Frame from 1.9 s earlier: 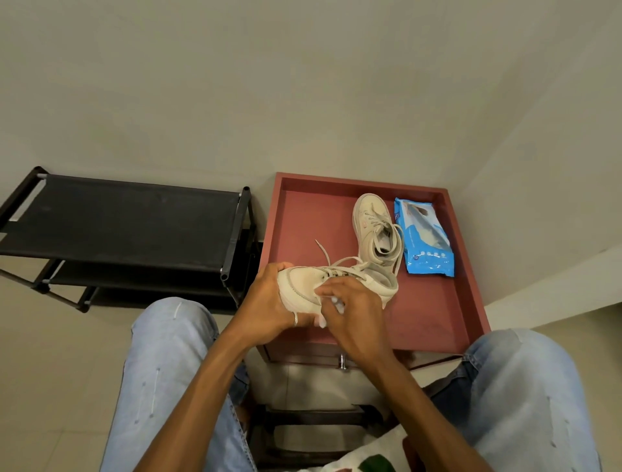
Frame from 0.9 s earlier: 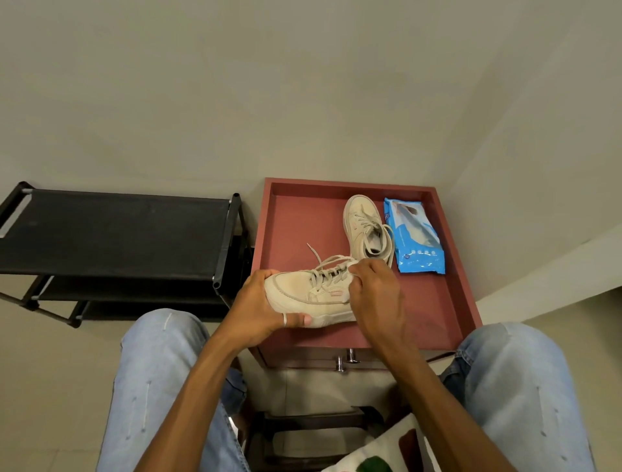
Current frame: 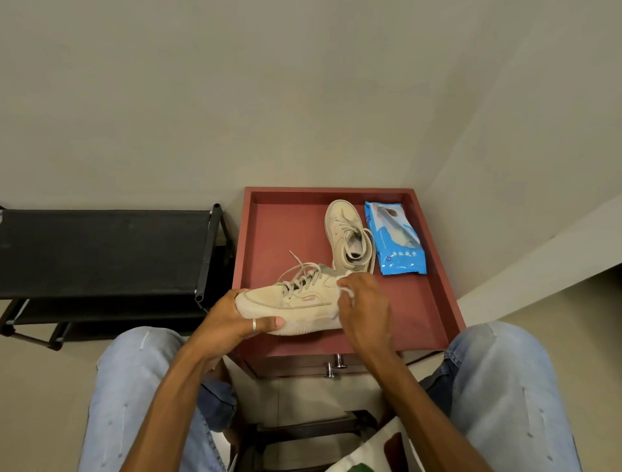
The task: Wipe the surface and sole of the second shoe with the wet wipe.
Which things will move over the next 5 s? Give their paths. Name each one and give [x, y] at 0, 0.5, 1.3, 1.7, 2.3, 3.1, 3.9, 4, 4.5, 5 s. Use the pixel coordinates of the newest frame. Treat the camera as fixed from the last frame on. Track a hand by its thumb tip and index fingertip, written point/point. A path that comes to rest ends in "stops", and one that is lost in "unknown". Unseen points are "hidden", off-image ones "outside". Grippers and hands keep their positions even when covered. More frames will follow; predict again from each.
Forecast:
cream sneaker with pink heel: [299, 303] [303, 305] [303, 306] [303, 305] [303, 305] [334, 298] [325, 304] [333, 300] [326, 297] [318, 299]
white wet wipe: [345, 291] [367, 289] [364, 293] [364, 292] [348, 298] [255, 302] [238, 295] [257, 307] [260, 318] [267, 327]
left hand: [277, 328]/[274, 303] [282, 332]/[273, 301] [281, 334]/[266, 303] [281, 331]/[275, 305] [286, 335]/[277, 305] [275, 329]/[272, 292] [269, 315]/[272, 311] [281, 322]/[274, 291] [278, 323]/[273, 291] [288, 319]/[278, 292]
right hand: [347, 293]/[338, 283] [366, 290]/[361, 279] [363, 291]/[361, 281] [363, 290]/[363, 280] [350, 293]/[349, 287] [264, 285]/[256, 281] [256, 290]/[241, 292] [273, 304]/[261, 303] [274, 309]/[264, 297] [283, 317]/[274, 302]

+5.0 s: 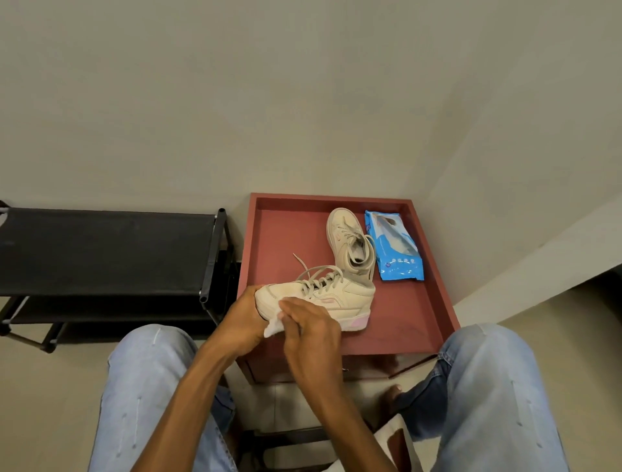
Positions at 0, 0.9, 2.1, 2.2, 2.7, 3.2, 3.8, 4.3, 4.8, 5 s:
white wet wipe: [275, 325] [339, 316] [349, 312] [353, 312] [355, 312] [370, 300] [371, 297] [365, 303] [337, 312] [370, 303]
left hand: [293, 319]/[284, 293] [301, 325]/[298, 295] [298, 331]/[277, 297] [299, 333]/[277, 296] [294, 333]/[274, 298] [294, 334]/[275, 297] [297, 333]/[278, 299] [295, 335]/[288, 304] stops
right hand: [290, 316]/[282, 301] [336, 311]/[338, 301] [355, 308]/[357, 300] [356, 308]/[355, 301] [358, 312]/[362, 300] [369, 305]/[364, 293] [371, 304]/[363, 294] [367, 302]/[369, 291] [338, 313]/[336, 300] [374, 307]/[374, 297]

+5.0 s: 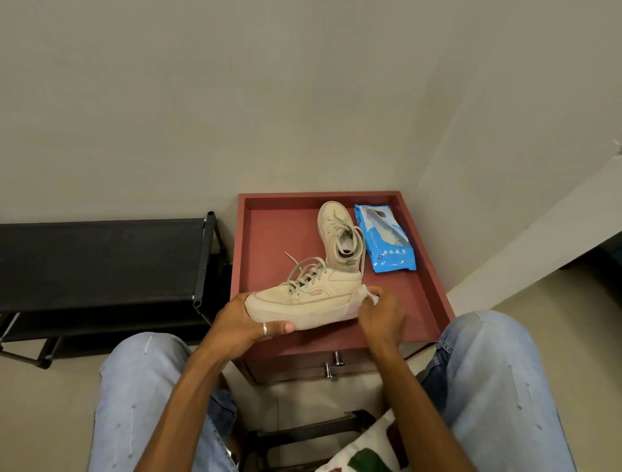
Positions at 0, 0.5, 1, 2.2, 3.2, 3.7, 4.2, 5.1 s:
cream sneaker with pink heel: [308, 299] [318, 295] [316, 296] [320, 291] [309, 287] [312, 290] [312, 293] [305, 300]
white wet wipe: [363, 296] [283, 312] [254, 284] [246, 299] [314, 309] [307, 315] [310, 315] [351, 301]
left hand: [293, 331]/[283, 301] [286, 336]/[273, 285] [270, 311]/[268, 295] [281, 300]/[273, 283] [277, 292]/[273, 266] [274, 288]/[273, 266] [296, 309]/[265, 268] [291, 316]/[285, 307]
right hand: [368, 299]/[367, 290] [286, 312]/[276, 299] [259, 312]/[246, 305] [262, 289]/[256, 285] [321, 312]/[315, 301] [317, 321]/[310, 308] [318, 318]/[309, 309] [351, 309]/[350, 297]

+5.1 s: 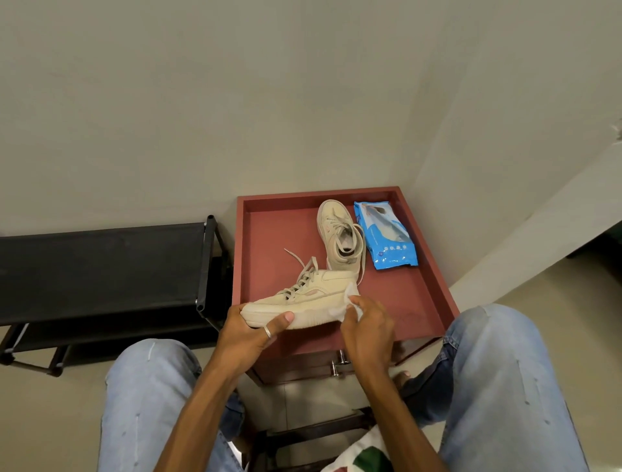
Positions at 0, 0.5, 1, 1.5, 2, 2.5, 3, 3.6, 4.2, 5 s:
cream sneaker with pink heel: [305, 301] [306, 303] [304, 302] [296, 304] [304, 301] [306, 301] [306, 301] [301, 286] [290, 265] [279, 266]
white wet wipe: [352, 300] [352, 297] [347, 299] [310, 304] [356, 295] [360, 300] [363, 301] [367, 302] [293, 314] [267, 302]
left hand: [292, 317]/[285, 309] [293, 324]/[281, 320] [287, 320]/[263, 313] [287, 318]/[264, 314] [285, 320]/[259, 312] [283, 322]/[261, 314] [287, 321]/[257, 312] [259, 285]/[241, 285] [271, 254]/[307, 255] [259, 258]/[296, 257]
right hand: [351, 308]/[351, 295] [356, 296]/[355, 287] [351, 303]/[348, 297] [316, 313]/[312, 304] [363, 301]/[361, 296] [366, 302]/[360, 294] [368, 308]/[360, 299] [373, 312]/[355, 300] [303, 309]/[298, 297] [278, 313]/[275, 304]

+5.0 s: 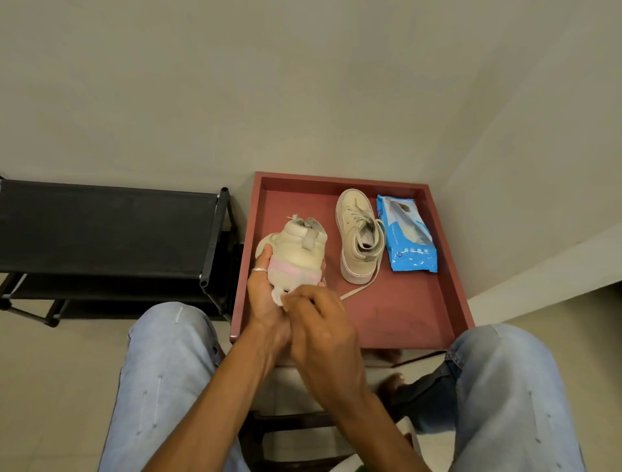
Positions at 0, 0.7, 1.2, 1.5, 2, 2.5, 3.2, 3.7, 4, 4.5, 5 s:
white wet wipe: [280, 295] [280, 291] [286, 284] [335, 246] [315, 254] [307, 268] [293, 280] [306, 270] [324, 286] [340, 254] [329, 274]
left hand: [275, 244]/[314, 247] [276, 250]/[311, 249] [276, 253]/[312, 252] [281, 255]/[316, 257] [282, 254]/[315, 254] [280, 255]/[313, 254] [277, 255]/[317, 265] [280, 255]/[317, 259] [272, 259]/[295, 249] [277, 251]/[318, 247] [265, 245]/[302, 237]
right hand: [292, 309]/[288, 298] [301, 287]/[298, 280] [306, 284]/[302, 276] [354, 250]/[351, 239] [339, 258]/[331, 251] [320, 280]/[312, 273] [302, 311]/[293, 294] [331, 284]/[321, 272] [337, 285]/[334, 273] [345, 253]/[346, 243] [333, 278]/[329, 269]

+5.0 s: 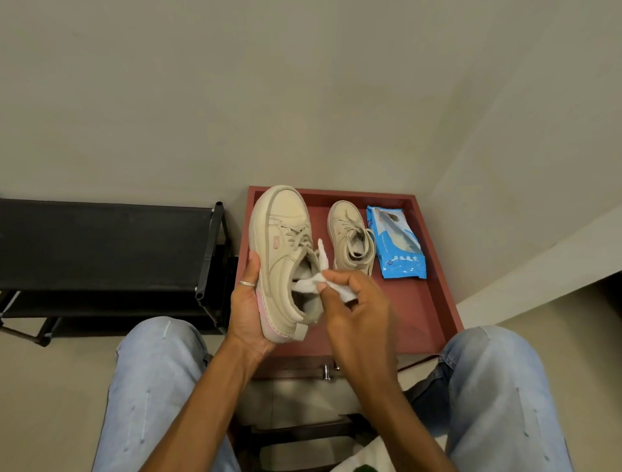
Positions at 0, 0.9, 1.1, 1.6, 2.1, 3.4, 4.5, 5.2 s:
cream sneaker with pink heel: [284, 261] [274, 262] [276, 258] [283, 256] [275, 256] [278, 259] [310, 280] [311, 279]
white wet wipe: [321, 279] [324, 293] [302, 279] [310, 268] [306, 282] [308, 291] [322, 214] [340, 211]
left hand: [259, 255]/[295, 247] [244, 260]/[275, 249] [250, 258]/[285, 255] [264, 259]/[290, 248] [254, 250]/[273, 249] [253, 254]/[276, 250] [281, 248]/[315, 257] [285, 250]/[317, 261]
right hand: [325, 284]/[320, 275] [319, 299]/[316, 292] [298, 307]/[294, 298] [319, 275]/[310, 268] [315, 295]/[305, 280] [309, 309]/[303, 294] [333, 214]/[328, 205] [354, 223]/[341, 205]

